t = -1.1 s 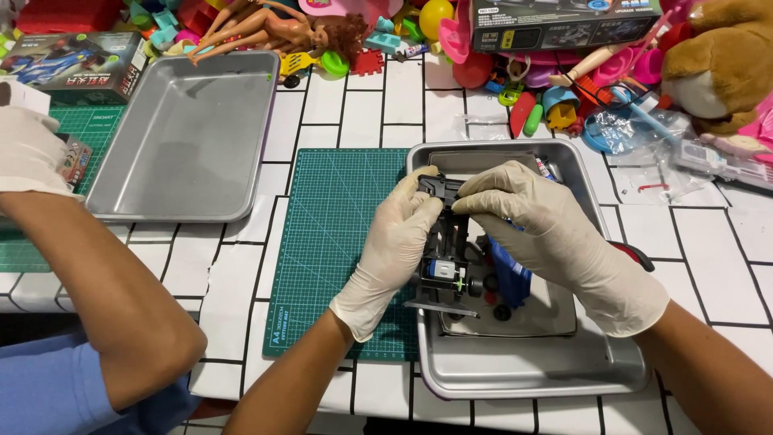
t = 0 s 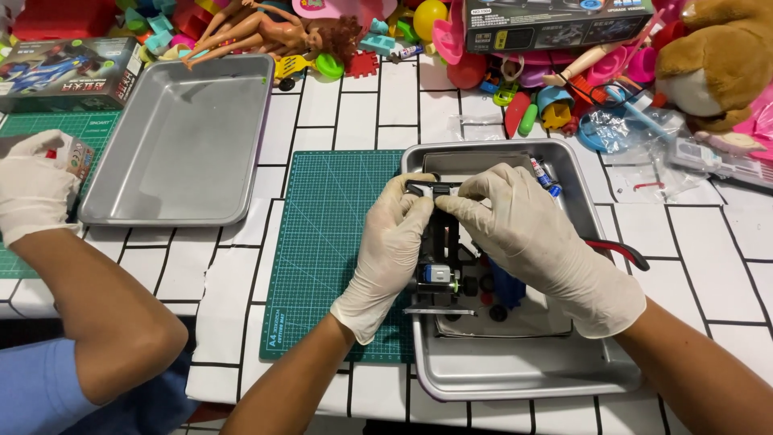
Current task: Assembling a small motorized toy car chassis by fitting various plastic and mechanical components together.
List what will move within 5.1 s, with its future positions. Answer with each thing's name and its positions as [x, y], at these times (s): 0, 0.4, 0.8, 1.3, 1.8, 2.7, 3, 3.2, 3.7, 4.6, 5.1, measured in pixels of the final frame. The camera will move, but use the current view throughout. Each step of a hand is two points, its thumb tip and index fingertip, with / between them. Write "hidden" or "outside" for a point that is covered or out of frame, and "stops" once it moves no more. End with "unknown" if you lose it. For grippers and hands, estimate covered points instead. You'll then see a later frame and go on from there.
black toy car chassis with motor: [441, 249] [441, 246] [440, 247] [437, 244] [437, 237] [452, 247] [452, 252] [451, 248] [448, 245] [449, 250] [462, 228]
left hand: [428, 205]/[430, 183] [426, 200]/[428, 178] [422, 203]/[423, 179] [425, 199]/[420, 176] [426, 193]/[429, 205] [440, 197]/[444, 223] [439, 203]/[441, 230] [437, 198]/[447, 217] [441, 202]/[435, 206] [448, 210]/[438, 208] [473, 233]/[467, 198]
right hand: [466, 203]/[449, 200] [459, 207]/[448, 195] [460, 206]/[449, 196] [466, 204]/[455, 198] [471, 193]/[494, 159] [460, 206]/[465, 182] [458, 211]/[464, 186] [459, 204]/[465, 179] [468, 217]/[464, 179] [472, 215]/[467, 199] [479, 189]/[485, 180]

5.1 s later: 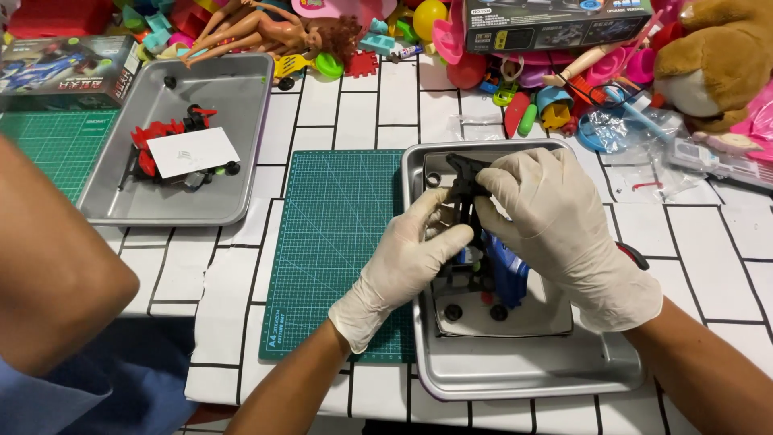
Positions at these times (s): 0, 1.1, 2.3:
black toy car chassis with motor: [463, 227] [412, 192] [427, 201]
left hand: [474, 232]/[468, 197] [402, 191]/[384, 146] [410, 197]/[397, 149]
right hand: [479, 188]/[485, 179] [480, 315]/[469, 300] [496, 220]/[484, 212]

